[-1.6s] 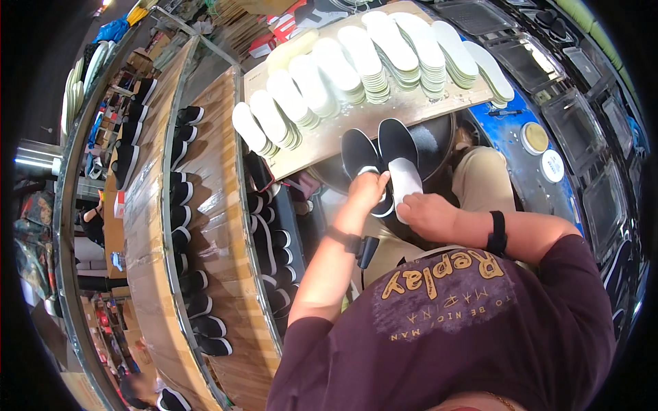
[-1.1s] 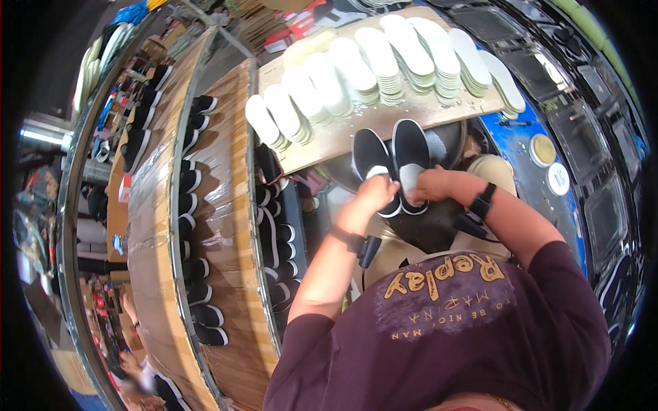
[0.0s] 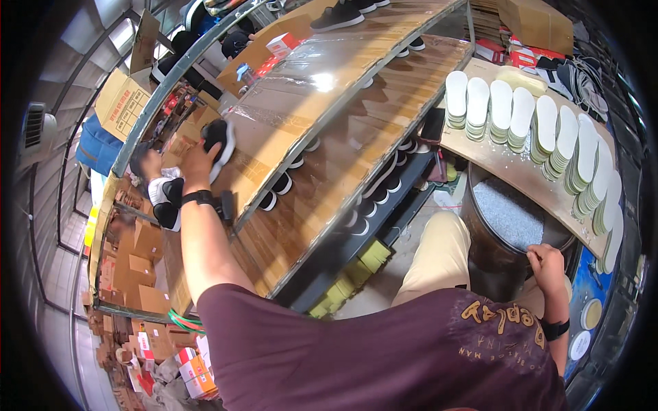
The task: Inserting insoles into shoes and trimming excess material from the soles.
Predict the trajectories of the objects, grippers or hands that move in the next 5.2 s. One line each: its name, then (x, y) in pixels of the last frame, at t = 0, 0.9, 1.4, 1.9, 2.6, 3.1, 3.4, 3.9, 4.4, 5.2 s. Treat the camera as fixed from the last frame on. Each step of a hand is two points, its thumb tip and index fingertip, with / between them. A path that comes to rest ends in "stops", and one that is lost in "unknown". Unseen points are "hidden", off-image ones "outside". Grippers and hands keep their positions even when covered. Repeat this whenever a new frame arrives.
pair of black slip-on shoes: (216, 146) hidden hidden hidden (275, 152) stops
pair of black slip-on shoes: hidden hidden hidden (606, 304) (540, 227) (534, 224) (515, 216) (499, 224) (493, 203) (511, 211)
black-handled scissors: hidden (522, 391) (522, 391) hidden hidden (529, 378) (541, 277) (532, 254) (519, 272) (521, 273)
left hand: (219, 146)/(203, 145) (477, 236)/(488, 224) (473, 242)/(489, 227) (483, 243)/(493, 232) (517, 231)/(506, 231) (500, 221)/(504, 216) (482, 213)/(484, 208) (460, 219)/(465, 215) (473, 206)/(477, 207) (488, 206)/(493, 212)
right hand: (532, 256)/(533, 250) (574, 378)/(580, 375) unknown

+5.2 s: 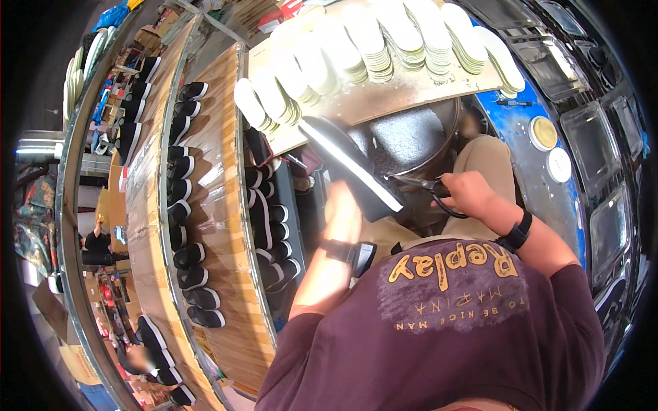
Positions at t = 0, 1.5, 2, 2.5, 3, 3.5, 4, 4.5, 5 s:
pair of black slip-on shoes: (351, 169) hidden hidden hidden (229, 364) stops
pair of black slip-on shoes: (603, 332) (603, 332) (603, 332) (612, 276) (455, 125) (389, 145) (379, 163) (368, 183) (374, 189)
black-handled scissors: (428, 186) (450, 177) (601, 218) (554, 194) (477, 166) (407, 196) (435, 155) (405, 158) (420, 153)
left hand: (347, 165)/(358, 163) (215, 335)/(212, 336) (297, 173)/(295, 165) (356, 166)/(357, 161) (387, 187)/(388, 184) (382, 160)/(377, 170) (368, 168)/(375, 168) (360, 187)/(366, 188) (364, 181)/(381, 182)
right hand: (435, 205)/(452, 189) (456, 193)/(470, 182) (599, 232)/(603, 225) (606, 282)/(612, 281) (491, 163)/(497, 155) (429, 192)/(425, 184) (437, 173)/(449, 158) (405, 181)/(423, 167) (421, 170)/(442, 166)

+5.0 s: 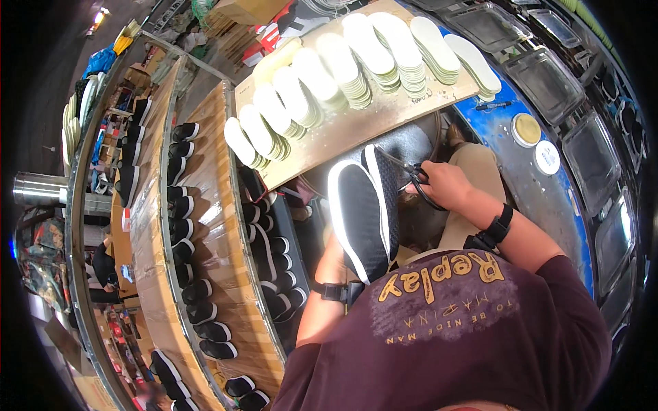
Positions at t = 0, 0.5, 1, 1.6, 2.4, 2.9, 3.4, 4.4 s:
pair of black slip-on shoes: (364, 213) (329, 199) (362, 168) stops
black-handled scissors: (410, 171) (526, 198) hidden hidden hidden hidden hidden hidden
white and green insole: hidden hidden hidden (273, 101) (284, 175) (339, 212) (357, 202) (342, 203)
white and green insole: hidden hidden hidden (290, 91) (372, 120) (405, 169) (376, 195) (385, 186)
left hand: (356, 205)/(373, 204) (327, 226)/(339, 223) (368, 184)/(364, 177) (290, 133)/(286, 123) (248, 219)/(251, 213) (338, 234)/(332, 236) (375, 242)/(374, 237) (354, 215)/(350, 213)
right hand: (410, 188)/(431, 181) (528, 211)/(535, 204) (531, 196)/(537, 191) (308, 125)/(310, 122) (416, 103)/(410, 102) (437, 164)/(431, 153) (402, 225)/(387, 218) (403, 219)/(399, 213)

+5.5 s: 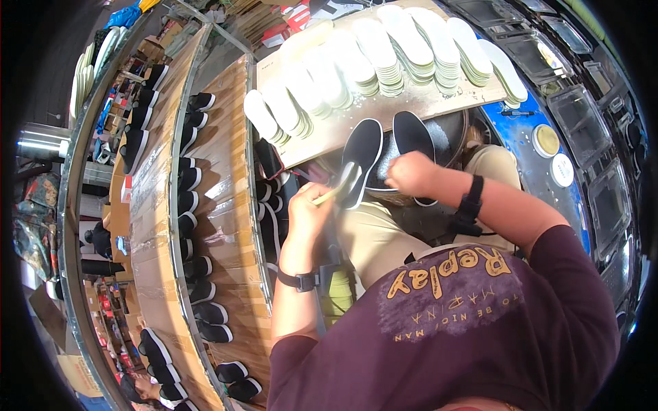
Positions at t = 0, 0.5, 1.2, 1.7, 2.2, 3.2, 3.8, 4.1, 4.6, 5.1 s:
pair of black slip-on shoes: (389, 158) (395, 153) (401, 151) (403, 152) (407, 152) (402, 157) (342, 175) (233, 183) (194, 191) hidden
white and green insole: (338, 186) (365, 186) (382, 176) (384, 169) (384, 169) (387, 169) (354, 203) hidden hidden hidden
white and green insole: hidden (423, 165) (423, 165) (423, 165) (420, 168) (422, 167) (390, 193) (241, 185) hidden hidden
left hand: (331, 197)/(329, 193) (350, 208)/(355, 203) (372, 187)/(376, 186) (383, 177)/(382, 175) (393, 179)/(382, 179) (399, 205)/(395, 192) (401, 233)/(380, 224) (267, 199)/(247, 207) (189, 201)/(176, 200) (382, 198)/(387, 183)
right hand: (398, 186)/(394, 179) (390, 187)/(390, 185) (403, 199)/(399, 191) (403, 200)/(394, 190) (423, 192)/(429, 186) (432, 202)/(428, 193) (479, 159)/(474, 149) (509, 178)/(509, 175) (527, 196)/(527, 191) (562, 192)/(561, 187)

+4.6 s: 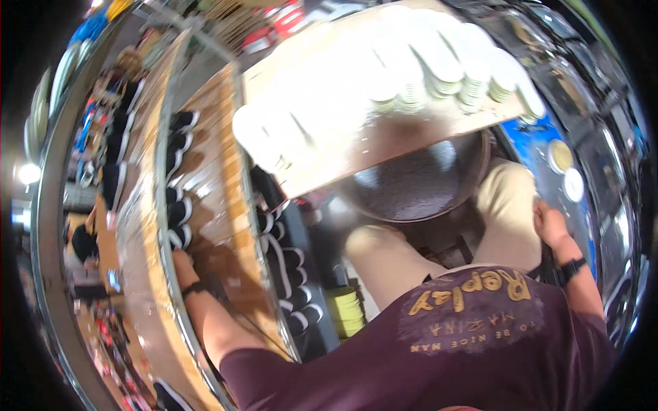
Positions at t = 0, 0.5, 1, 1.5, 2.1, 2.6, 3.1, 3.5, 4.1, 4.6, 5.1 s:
pair of black slip-on shoes: (179, 236) hidden hidden hidden (175, 262) stops
pair of black slip-on shoes: hidden (623, 295) (620, 289) (627, 237) (471, 189) (437, 184) (405, 212) (419, 237) (424, 244) (432, 180) (436, 187)
black-handled scissors: hidden (575, 256) (575, 256) (575, 256) (575, 256) (565, 256) (550, 207) (468, 216) (490, 198) (563, 244) hidden
left hand: (175, 247)/(161, 247) (394, 230)/(398, 213) (394, 233)/(397, 210) (399, 231)/(400, 211) (411, 217)/(406, 212) (424, 180)/(412, 189) (380, 209)/(393, 206) (394, 230)/(399, 229) (402, 225)/(414, 224) (428, 191)/(420, 188) (381, 104)/(373, 89)
right hand: (539, 214)/(538, 209) (570, 205)/(569, 200) (604, 310)/(612, 307) (613, 238)/(619, 242) (454, 222)/(451, 213) (568, 260)/(572, 244) (543, 215)/(548, 201) (448, 232)/(459, 202) (474, 206)/(489, 195) (565, 257)/(568, 249) (433, 105)/(433, 98)

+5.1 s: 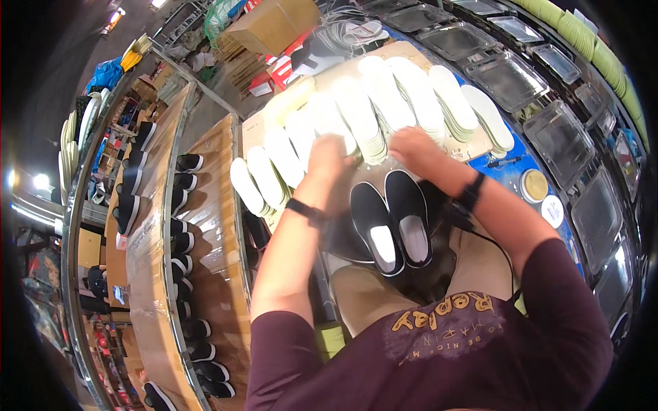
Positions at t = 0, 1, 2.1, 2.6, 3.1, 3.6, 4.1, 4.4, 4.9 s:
pair of black slip-on shoes: (393, 223) (393, 223) (390, 220) (392, 225) (392, 226) (390, 227) (290, 268) (205, 227) (200, 218)
white and green insole: (329, 121) (309, 246) (385, 259) (380, 241) (378, 233) (384, 239) (281, 280) (199, 241) hidden
white and green insole: hidden (435, 193) (410, 224) (412, 223) (414, 229) (411, 232) (303, 256) (214, 222) hidden
left hand: (351, 158)/(343, 144) (268, 284)/(272, 277) (399, 288)/(397, 283) (379, 252)/(379, 249) (386, 256)/(385, 255) (423, 269)/(411, 252) (330, 291)/(309, 288) (232, 249)/(218, 247) (294, 237)/(296, 233)
right hand: (394, 155)/(394, 149) (481, 180)/(474, 172) (415, 251)/(415, 250) (415, 251)/(421, 249) (421, 261)/(420, 255) (421, 262)/(421, 257) (488, 243)/(486, 240) (487, 250)/(486, 247) (485, 247)/(486, 246)

